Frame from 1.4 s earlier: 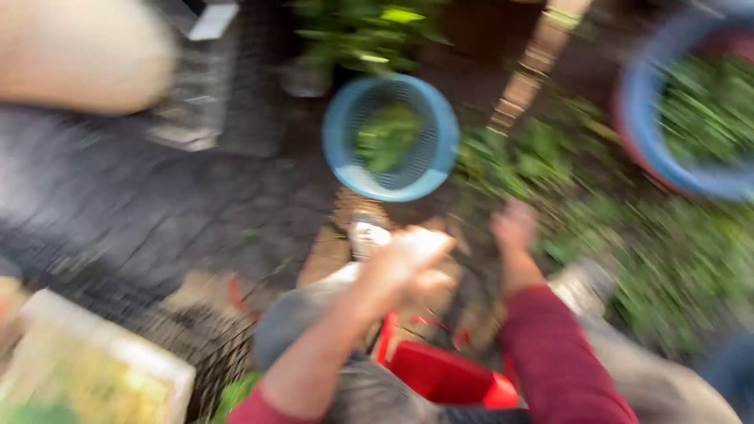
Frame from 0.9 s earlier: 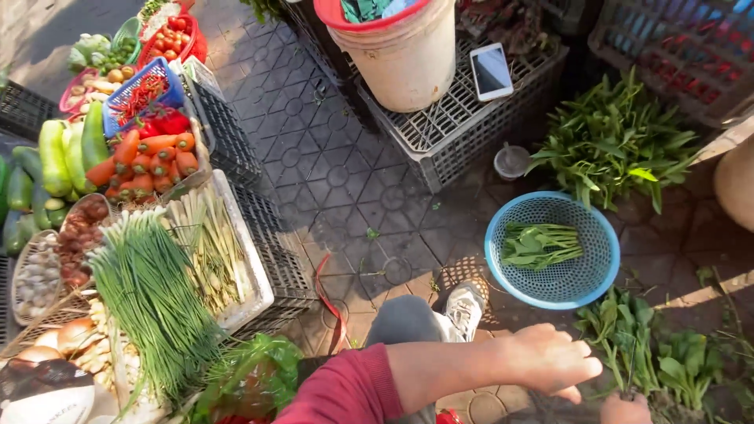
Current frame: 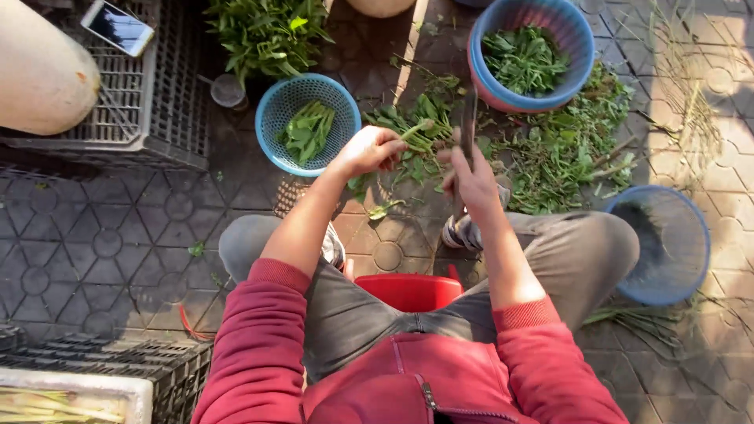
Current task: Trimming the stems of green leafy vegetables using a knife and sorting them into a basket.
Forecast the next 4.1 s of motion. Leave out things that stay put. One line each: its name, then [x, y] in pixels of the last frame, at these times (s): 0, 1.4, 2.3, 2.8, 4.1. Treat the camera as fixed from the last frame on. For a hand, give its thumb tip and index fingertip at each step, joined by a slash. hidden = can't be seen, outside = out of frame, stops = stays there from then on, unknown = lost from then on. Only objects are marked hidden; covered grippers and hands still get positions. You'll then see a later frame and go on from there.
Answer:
knife with dark handle: [467, 147] [422, 204] [426, 168] [427, 156] hidden
bunch of leafy green stalks: [383, 159] [363, 168] [339, 119] [326, 125] [386, 148]
left hand: [405, 140]/[403, 153] [409, 165]/[395, 168] [353, 116]/[354, 121] [344, 121]/[346, 126] [398, 144]/[398, 145]
right hand: [455, 150]/[453, 136] [417, 148]/[413, 155] [408, 207]/[411, 202] [429, 162]/[432, 159] [437, 117]/[447, 98]

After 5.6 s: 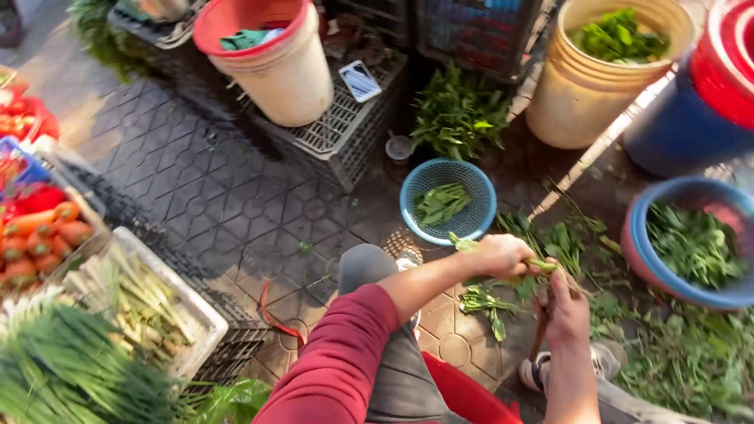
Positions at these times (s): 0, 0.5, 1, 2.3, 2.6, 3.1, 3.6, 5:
knife with dark handle: [543, 320] [580, 299] [593, 299] [523, 263] [535, 273] [547, 282] [562, 266] [541, 321]
bunch of leafy green stalks: [507, 257] [511, 270] [487, 254] [498, 257] [489, 198] [458, 181] [458, 190] [488, 282]
left hand: [532, 270]/[535, 270] [548, 290]/[534, 280] [521, 262]/[512, 260] [510, 218]/[525, 226] [486, 165]/[494, 176] [445, 153]/[453, 169] [464, 173]/[466, 176] [512, 288]/[510, 287]
right hand: [553, 271]/[549, 261] [571, 276]/[561, 275] [574, 287]/[609, 281] [501, 252]/[508, 241] [549, 269]/[548, 266] [543, 279]/[543, 281] [540, 267]/[543, 270] [578, 278]/[565, 270]

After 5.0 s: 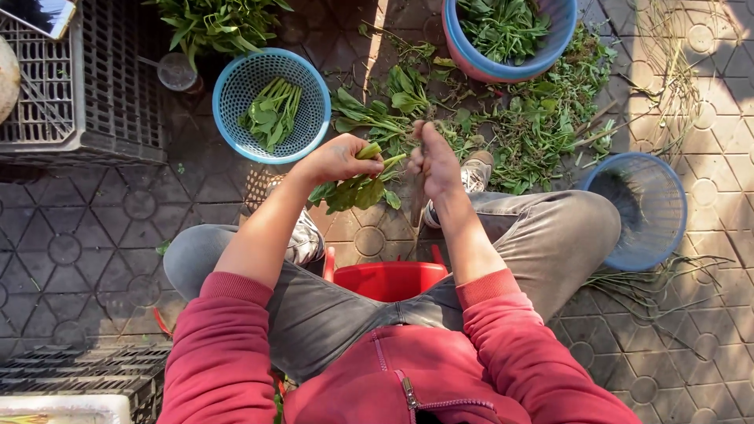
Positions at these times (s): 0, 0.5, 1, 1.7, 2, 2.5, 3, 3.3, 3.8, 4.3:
knife with dark handle: [419, 183] [426, 164] [388, 163] [412, 142] [418, 137] [442, 116] [421, 202] [416, 192] [409, 195] [456, 143]
bunch of leafy green stalks: [357, 179] [333, 183] [347, 164] [271, 94] [245, 96] [300, 111] [319, 132] [328, 136] [345, 157] [339, 169]
left hand: [380, 171]/[379, 171] [368, 185]/[362, 180] [349, 125]/[357, 125] [256, 67]/[271, 91] [227, 64]/[244, 86] [352, 110]/[355, 106] [361, 141]/[354, 147] [367, 148]/[366, 150] [386, 156]/[379, 160] [367, 154]/[364, 158]
right hand: [429, 124]/[417, 122] [419, 153]/[425, 151] [364, 159]/[365, 150] [445, 131]/[448, 130] [410, 142]/[412, 145] [418, 106]/[419, 115] [413, 144]/[400, 150] [407, 138]/[398, 141] [403, 141]/[396, 151] [434, 141]/[459, 123]

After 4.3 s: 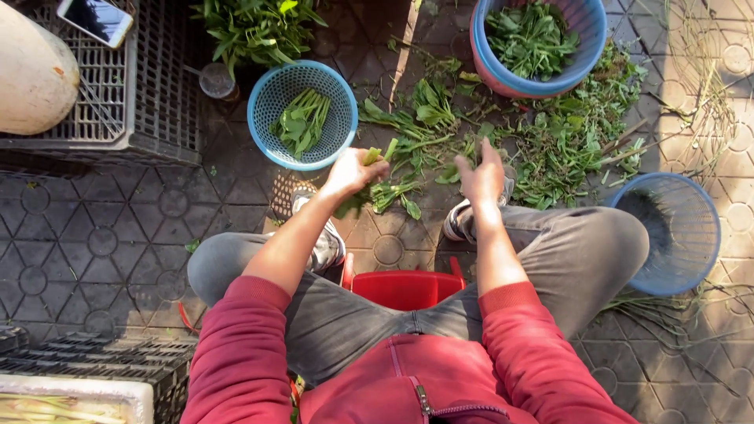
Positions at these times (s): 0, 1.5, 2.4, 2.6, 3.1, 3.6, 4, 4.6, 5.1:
knife with dark handle: [479, 159] [399, 164] [475, 139] [466, 132] [440, 110] [407, 81] [348, 73] [420, 181] [418, 187]
bunch of leafy green stalks: [363, 179] [363, 169] [393, 196] [397, 205] [394, 204] [380, 114] [305, 92] [322, 127] [325, 124]
left hand: [391, 165]/[387, 170] [362, 125]/[374, 113] [418, 172]/[419, 178] [427, 181]/[425, 189] [426, 178]/[425, 187] [413, 147]/[388, 102] [314, 129]/[297, 101] [340, 145]/[329, 136] [349, 149]/[325, 124]
right hand: [457, 156]/[483, 139] [376, 161]/[375, 152] [417, 134]/[386, 125] [423, 126]/[397, 109] [428, 157]/[406, 156] [380, 93]/[386, 93] [315, 59]/[311, 62] [403, 163]/[405, 164] [402, 170]/[403, 170]

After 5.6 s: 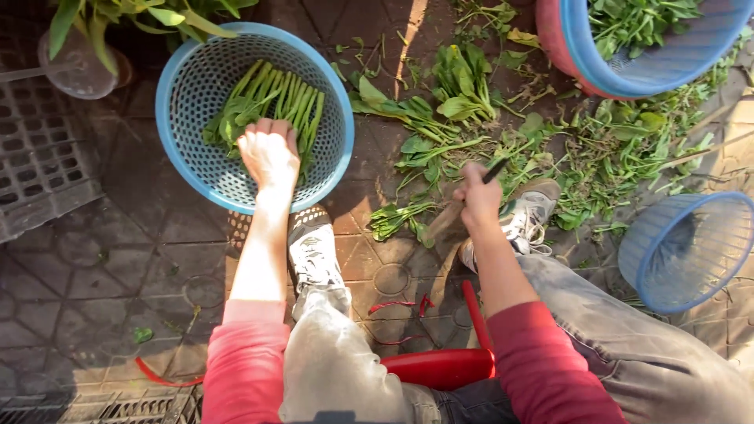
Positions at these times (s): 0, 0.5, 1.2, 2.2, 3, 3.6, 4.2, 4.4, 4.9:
knife with dark handle: [467, 200] [513, 171] [494, 326] [466, 156] [515, 243] [488, 307] [478, 302] [474, 324] [471, 298]
bunch of leafy green stalks: [436, 151] [455, 174] [419, 310] outside [320, 335] [386, 308] [405, 272] [409, 283] [425, 350]
left hand: [293, 136]/[288, 131] [279, 245]/[265, 227] [446, 256]/[440, 256] outside [396, 274]/[394, 270] [440, 257]/[421, 269] [451, 248]/[446, 251] [434, 254]/[428, 260] [471, 279]/[467, 286]
right hand: [464, 167]/[466, 168] [487, 162]/[490, 158] [533, 291]/[476, 245] [453, 159]/[448, 151] [470, 227]/[469, 215] [489, 264]/[469, 234] [488, 246]/[475, 238] [474, 270]/[464, 265] [524, 239]/[476, 229]

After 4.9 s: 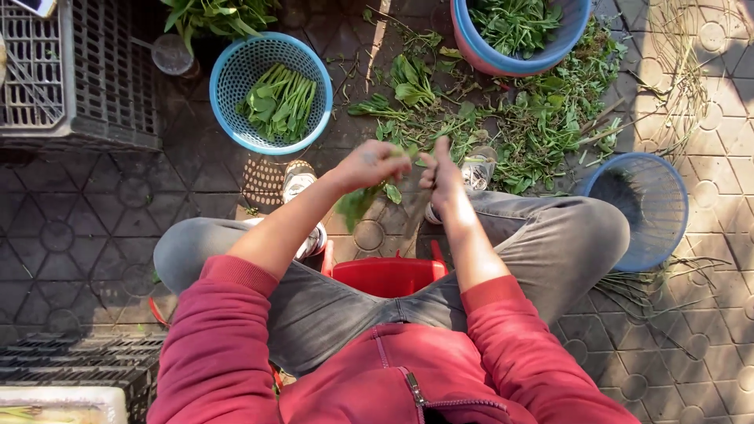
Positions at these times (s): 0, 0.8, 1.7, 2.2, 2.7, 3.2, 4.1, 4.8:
knife with dark handle: [421, 203] [378, 158] [401, 154] [411, 152] [415, 173] [416, 199] [421, 187] [410, 153]
bunch of leafy green stalks: [368, 188] [354, 160] [274, 87] [315, 149] [337, 162] [335, 139] [337, 118] [336, 154]
small leafy green sprig: [377, 180] [377, 180] [377, 180] [373, 173] [375, 163] [373, 150] [391, 155] [380, 153]
left hand: [409, 162]/[409, 173] [343, 117]/[360, 113] [245, 51]/[265, 72] [368, 150]/[365, 142] [373, 135]/[369, 141] [363, 113]/[362, 114] [389, 134]/[392, 129] [342, 101]/[355, 111]
right hand: [444, 131]/[421, 151] [353, 153]/[356, 144] [411, 180]/[405, 170] [392, 161]/[392, 153] [389, 146]/[392, 124] [405, 136]/[392, 150] [413, 127]/[406, 125] [387, 136]/[384, 127]

